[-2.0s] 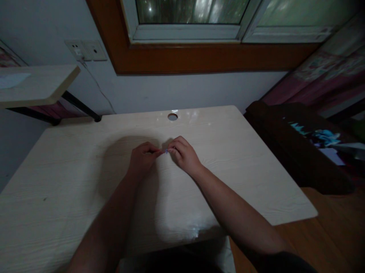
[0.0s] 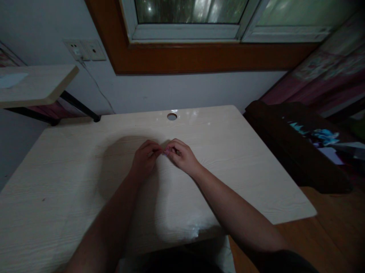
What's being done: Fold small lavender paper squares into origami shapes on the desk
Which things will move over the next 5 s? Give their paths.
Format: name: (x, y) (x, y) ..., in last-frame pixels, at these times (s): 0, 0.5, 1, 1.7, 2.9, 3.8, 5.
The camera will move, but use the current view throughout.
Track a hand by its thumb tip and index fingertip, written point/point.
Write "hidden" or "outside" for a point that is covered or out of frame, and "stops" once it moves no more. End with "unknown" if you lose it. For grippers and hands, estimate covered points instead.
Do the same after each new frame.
left hand: (162, 150)/(162, 152) (162, 151)/(163, 151) (161, 151)/(161, 152) (162, 150)/(162, 151) (162, 149)/(161, 151) (157, 147)/(159, 144) (161, 151)/(159, 152)
right hand: (165, 152)/(166, 152) (167, 151)/(166, 151) (166, 150)/(165, 150) (167, 150)/(167, 151) (168, 147)/(168, 148) (170, 145)/(170, 146) (172, 144)/(166, 147)

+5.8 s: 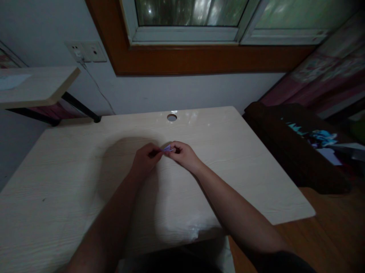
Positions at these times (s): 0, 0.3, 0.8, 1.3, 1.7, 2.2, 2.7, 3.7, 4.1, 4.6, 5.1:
right hand: (166, 154)/(166, 153) (166, 153)/(167, 153) (167, 154)/(167, 153) (167, 154)/(166, 153) (167, 152)/(167, 152) (166, 153)/(166, 153) (173, 144)/(173, 142) (166, 151)/(164, 147) (167, 150)/(165, 149) (166, 151)/(165, 146) (167, 151)/(168, 146)

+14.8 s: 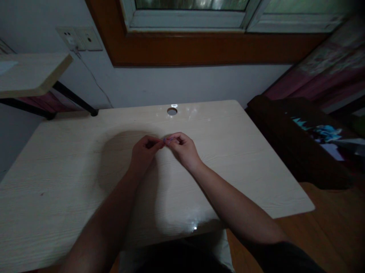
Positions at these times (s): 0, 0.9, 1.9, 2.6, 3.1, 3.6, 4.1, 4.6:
small folded lavender paper: (165, 140) (165, 141) (164, 144) (162, 145) (161, 144) (160, 142) stops
left hand: (163, 143)/(159, 143) (164, 144)/(159, 142) (162, 144)/(150, 139) (161, 146)/(148, 143) (161, 145)/(148, 143) (160, 144)/(149, 141) (162, 146)/(157, 138) (160, 145)/(157, 139)

